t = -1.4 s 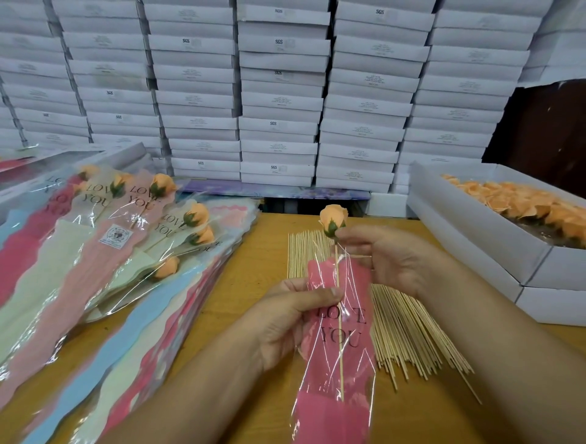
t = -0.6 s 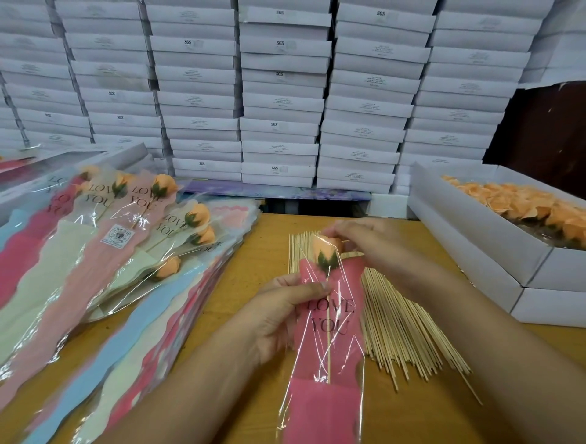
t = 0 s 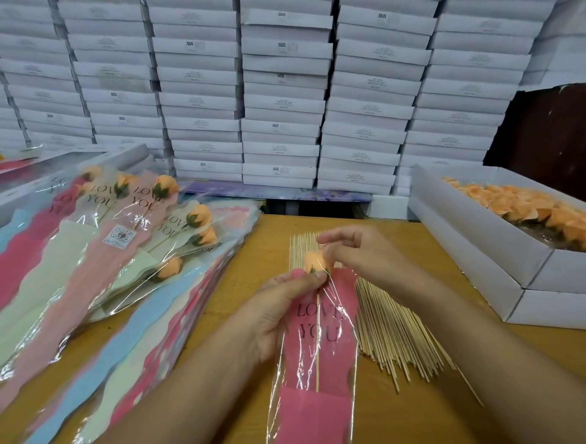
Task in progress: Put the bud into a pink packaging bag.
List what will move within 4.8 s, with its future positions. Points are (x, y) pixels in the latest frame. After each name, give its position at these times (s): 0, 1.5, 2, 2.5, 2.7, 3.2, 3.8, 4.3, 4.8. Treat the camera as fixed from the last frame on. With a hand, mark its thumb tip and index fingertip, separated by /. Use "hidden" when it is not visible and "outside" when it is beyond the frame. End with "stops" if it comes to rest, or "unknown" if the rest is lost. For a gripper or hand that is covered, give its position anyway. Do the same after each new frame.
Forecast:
orange rosebud on a bamboo stem: (316, 265) (312, 285) (340, 254) (371, 228) (363, 221) (376, 219) (256, 155) (188, 185) (194, 194)
pink LOVE YOU packaging bag: (317, 380) (317, 377) (327, 349) (347, 324) (345, 320) (360, 322) (187, 259) (116, 268) (127, 271)
left hand: (330, 281)/(328, 279) (322, 271)/(317, 268) (333, 275)/(333, 278) (364, 330)/(354, 321) (363, 322)/(363, 321) (361, 357)/(368, 345) (195, 266)/(195, 257) (126, 268)/(118, 258) (138, 274)/(131, 243)
right hand: (322, 250)/(312, 240) (311, 318)/(307, 317) (326, 299)/(319, 292) (361, 264)/(357, 263) (349, 283)/(347, 275) (363, 271)/(358, 267) (384, 254)/(366, 260) (377, 260)/(362, 264) (377, 263)/(361, 265)

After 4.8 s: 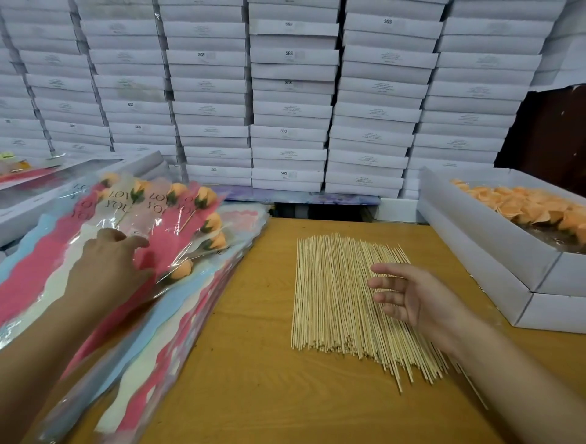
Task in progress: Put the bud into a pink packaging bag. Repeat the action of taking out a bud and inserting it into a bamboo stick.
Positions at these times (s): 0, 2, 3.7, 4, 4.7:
orange rosebud: hidden hidden hidden (354, 289) (319, 286)

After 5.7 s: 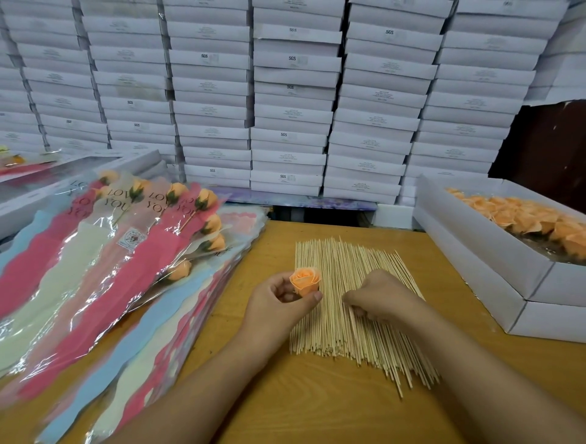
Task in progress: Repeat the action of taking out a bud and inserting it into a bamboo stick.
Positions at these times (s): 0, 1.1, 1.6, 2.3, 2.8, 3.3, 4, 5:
orange rosebud: (305, 280) (283, 266) (261, 250) (258, 250) stops
thin bamboo stick: hidden (386, 311) (394, 327) (384, 341) (384, 340) (385, 339) (385, 339) (377, 331)
left hand: (321, 294)/(311, 278) (297, 274)/(297, 274) (272, 253)/(280, 257) (268, 251)/(273, 253) stops
right hand: (347, 297)/(355, 308) (389, 330)/(387, 336) (409, 349)/(404, 354) (407, 366)/(403, 374) (407, 362)/(401, 371) (407, 362)/(403, 372) (409, 361)/(402, 370) (392, 346)/(390, 351)

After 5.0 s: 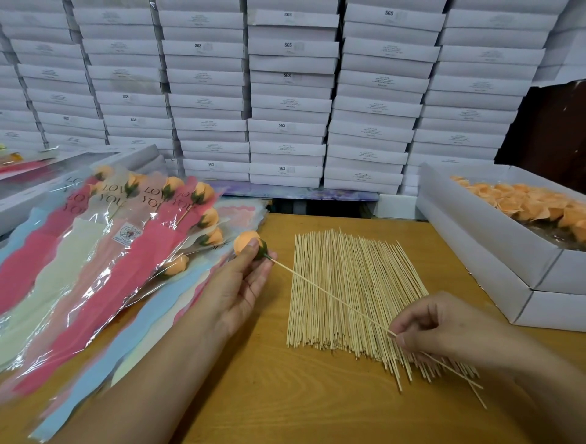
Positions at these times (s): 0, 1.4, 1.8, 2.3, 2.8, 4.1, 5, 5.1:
orange rosebud: (249, 244) (249, 246) (247, 244) (260, 243) (306, 199) (325, 185) stops
thin bamboo stick: (375, 323) (373, 312) (371, 314) (355, 352) (364, 326) (375, 317) stops
blue LOVE YOU packaging bag: (135, 331) (135, 331) (135, 331) (135, 331) (135, 331) hidden (268, 352) (272, 351)
left hand: (260, 245)/(266, 246) (260, 249)/(264, 246) (256, 242)/(262, 243) (266, 242)/(277, 249) (252, 260)/(251, 257) (188, 270)/(197, 274) (283, 273)/(269, 288) (277, 281)/(261, 269)
right hand: (390, 339)/(388, 344) (383, 313)/(390, 341) (375, 316)/(375, 335) (363, 377)/(360, 378) (365, 352)/(356, 344) (372, 333)/(363, 324) stops

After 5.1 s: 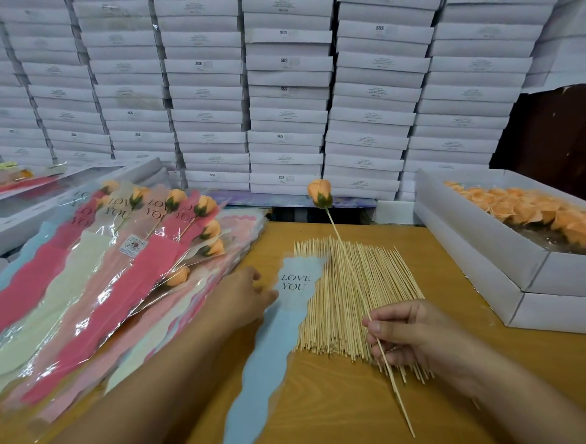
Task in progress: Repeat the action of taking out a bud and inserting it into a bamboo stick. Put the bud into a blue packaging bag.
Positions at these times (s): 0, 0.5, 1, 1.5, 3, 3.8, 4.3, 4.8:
orange rosebud: (320, 193) (319, 194) (319, 195) (320, 196) (319, 197) (351, 181) (313, 194) (339, 180)
thin bamboo stick: (370, 320) (370, 320) (370, 320) (371, 321) (372, 322) (371, 292) (361, 316) (371, 298)
blue LOVE YOU packaging bag: (270, 355) (269, 358) (266, 362) (260, 358) (266, 358) (330, 367) (331, 388) (332, 400)
left hand: (275, 287)/(260, 277) (303, 289)/(273, 263) (293, 287)/(274, 272) (289, 293)/(278, 265) (280, 280)/(269, 260) (329, 319)/(328, 304) (339, 292)/(329, 288) (337, 306)/(337, 300)
right hand: (367, 335)/(359, 328) (368, 335)/(359, 328) (367, 334)/(358, 327) (368, 334)/(360, 328) (366, 330)/(361, 327) (366, 299)/(359, 293) (356, 321)/(347, 315) (367, 308)/(359, 303)

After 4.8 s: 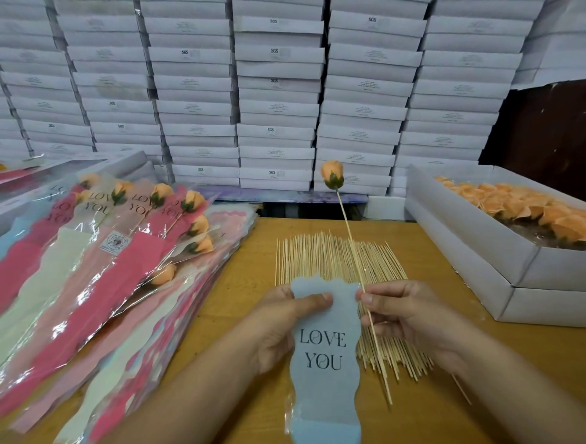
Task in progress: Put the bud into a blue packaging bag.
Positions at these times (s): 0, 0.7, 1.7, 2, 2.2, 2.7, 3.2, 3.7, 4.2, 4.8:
orange rosebud: (332, 174) (327, 178) (356, 103) (342, 116) (334, 128) (335, 140) (355, 138) (333, 164) (348, 183) (328, 232)
thin bamboo stick: (364, 296) (361, 301) (354, 204) (349, 219) (342, 234) (334, 251) (346, 257) (330, 300) (337, 318) (327, 361)
blue LOVE YOU packaging bag: (325, 403) (323, 404) (315, 412) (316, 411) (320, 407) (322, 402) (321, 407) (318, 405) (317, 410) (313, 407)
left hand: (330, 304)/(329, 298) (332, 315)/(330, 306) (342, 327)/(322, 308) (337, 325)/(321, 311) (338, 320)/(327, 307) (337, 316)/(333, 302) (346, 327)/(342, 314) (336, 310)/(335, 298) (342, 321)/(337, 308) (336, 308)/(331, 294)
right hand: (361, 305)/(352, 300) (357, 311)/(349, 306) (347, 209)/(349, 207) (342, 223)/(341, 222) (334, 237)/(333, 235) (326, 258)/(322, 255) (342, 199)/(337, 200) (323, 240)/(318, 242) (336, 209)/(334, 212) (320, 260)/(317, 268)

